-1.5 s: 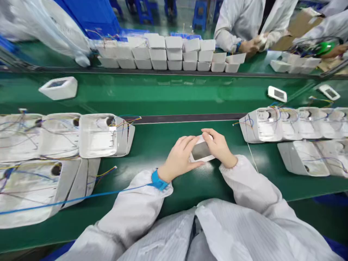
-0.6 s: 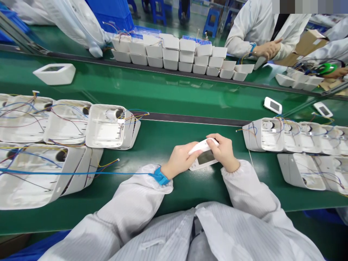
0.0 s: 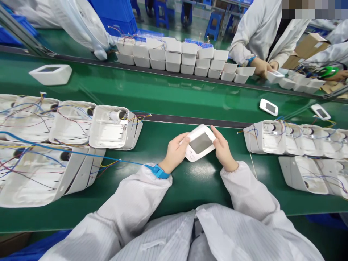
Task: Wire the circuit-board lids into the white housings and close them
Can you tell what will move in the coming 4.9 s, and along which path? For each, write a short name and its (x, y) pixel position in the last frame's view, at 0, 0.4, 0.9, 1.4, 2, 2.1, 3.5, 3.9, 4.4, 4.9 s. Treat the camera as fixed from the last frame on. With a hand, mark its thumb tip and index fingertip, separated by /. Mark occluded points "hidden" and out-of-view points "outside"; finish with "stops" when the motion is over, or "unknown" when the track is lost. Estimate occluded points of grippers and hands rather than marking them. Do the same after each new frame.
white monitor with display: (200, 143) (197, 138) (199, 143) (209, 132) (190, 93) stops
white circuit-board lid with display: (269, 107) (269, 107) (269, 107) (269, 107) (269, 107) (269, 107) (221, 155) (227, 155) (206, 143) (206, 144)
white housing with wires: (303, 174) (303, 174) (303, 174) (303, 174) (303, 174) (303, 174) (303, 174) (304, 172) (237, 172) (219, 161)
left hand: (189, 138)/(192, 135) (196, 145)/(186, 124) (201, 150)/(193, 137) (197, 145)/(192, 127) (196, 147)/(197, 138) (197, 147)/(198, 139) (194, 144)/(213, 154) (191, 146)/(207, 144) (186, 135)/(197, 130) (195, 144)/(204, 140)
right hand: (210, 140)/(206, 131) (202, 148)/(204, 137) (199, 149)/(199, 140) (219, 131)/(216, 136) (211, 109)/(212, 106) (216, 106)/(219, 103) (224, 158)/(223, 148) (297, 180)/(303, 183) (242, 186)/(243, 188) (232, 166)/(226, 157)

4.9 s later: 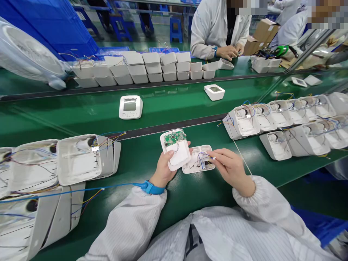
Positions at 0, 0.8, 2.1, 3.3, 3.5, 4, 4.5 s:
white circuit-board lid with display: (176, 148) (172, 151) (178, 155) (179, 147) (175, 150) (173, 148) (170, 147)
left hand: (174, 150)/(184, 142) (178, 159)/(181, 144) (182, 163)/(185, 152) (189, 164)/(176, 135) (185, 165)/(176, 139) (179, 166)/(179, 144) (174, 165)/(180, 146)
right hand: (213, 159)/(205, 153) (190, 144)/(190, 146) (183, 152)/(183, 135) (187, 152)/(183, 146) (193, 146)/(195, 147) (185, 152)/(186, 151) (183, 152)/(184, 153)

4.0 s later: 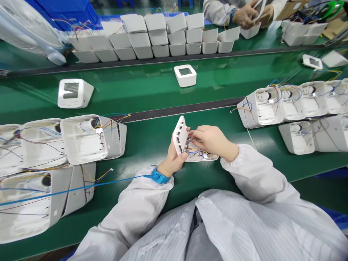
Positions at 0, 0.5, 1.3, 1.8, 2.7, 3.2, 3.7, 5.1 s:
white circuit-board lid with display: (181, 136) (176, 134) (180, 134) (183, 136) (185, 135) (192, 137) (205, 149) (195, 145)
white housing with wires: (200, 150) (200, 150) (200, 150) (200, 150) (200, 150) (200, 150) (218, 152) (192, 143)
left hand: (186, 155)/(186, 130) (181, 153)/(187, 132) (184, 149)/(191, 132) (188, 151)/(190, 132) (192, 153)/(187, 127) (199, 155)/(190, 126) (201, 163)/(212, 141) (190, 142)/(189, 130)
right hand: (193, 139)/(194, 138) (191, 139)/(192, 140) (193, 137)/(193, 141) (194, 137)/(193, 135) (202, 146)/(199, 146) (201, 140)/(200, 141) (208, 138)/(204, 138) (196, 131)/(194, 123)

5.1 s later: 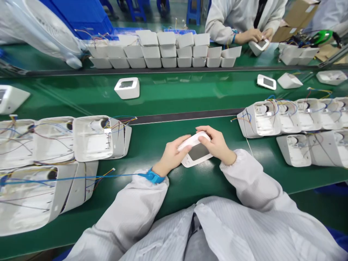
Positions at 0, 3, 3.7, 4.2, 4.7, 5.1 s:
white circuit-board lid with display: (196, 150) hidden (112, 84) stops
white housing with wires: (196, 146) hidden (116, 88) stops
left hand: (192, 147)/(192, 136) (191, 151)/(178, 125) (192, 144)/(189, 131) (192, 140)/(188, 131) (192, 142)/(189, 134) (186, 140)/(187, 134)

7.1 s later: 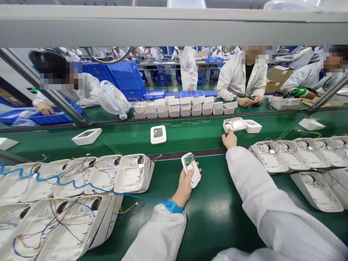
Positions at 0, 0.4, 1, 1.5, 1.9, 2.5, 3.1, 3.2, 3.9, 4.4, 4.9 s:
white circuit-board lid with display: (191, 169) (181, 166) (210, 180) (206, 176) (208, 177) (209, 176) (208, 176) (208, 176) (209, 176) (210, 176) (206, 183)
white housing with wires: (234, 125) (212, 159) (225, 182) (220, 184) stops
left hand: (194, 168)/(195, 163) (181, 169)/(181, 158) (209, 186)/(213, 175) (207, 185)/(207, 177) (208, 187)/(207, 176) (210, 187)/(210, 177) (209, 185)/(209, 177) (209, 185)/(209, 177) (210, 187)/(210, 178) (209, 188)/(211, 179) (209, 189)/(215, 182)
right hand: (225, 134)/(228, 129) (222, 161)/(222, 164) (224, 168)/(222, 168) (211, 176)/(210, 177) (212, 175)/(212, 179) (211, 176)/(212, 180) (212, 176)/(212, 180) (212, 176)/(212, 180) (212, 176)/(213, 180) (211, 176)/(213, 168) (212, 178)/(209, 167)

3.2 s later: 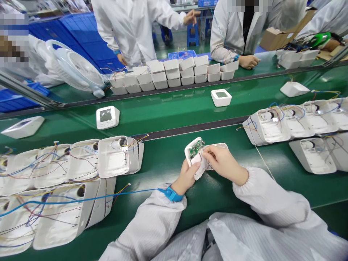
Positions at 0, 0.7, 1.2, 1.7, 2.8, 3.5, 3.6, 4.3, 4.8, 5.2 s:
left hand: (201, 162)/(202, 153) (202, 164)/(203, 155) (201, 165)/(204, 156) (200, 168)/(208, 158) (199, 170)/(192, 143) (197, 170)/(193, 145) (195, 169)/(192, 145) (198, 167)/(198, 146) (203, 171)/(200, 143) (203, 172)/(197, 142)
right hand: (204, 153)/(205, 157) (204, 153)/(205, 157) (203, 153)/(205, 145) (204, 155)/(200, 144) (205, 155)/(205, 157) (200, 154)/(201, 156) (200, 155)/(201, 157) (200, 156)/(200, 160) (200, 158)/(201, 160) (210, 153)/(211, 152)

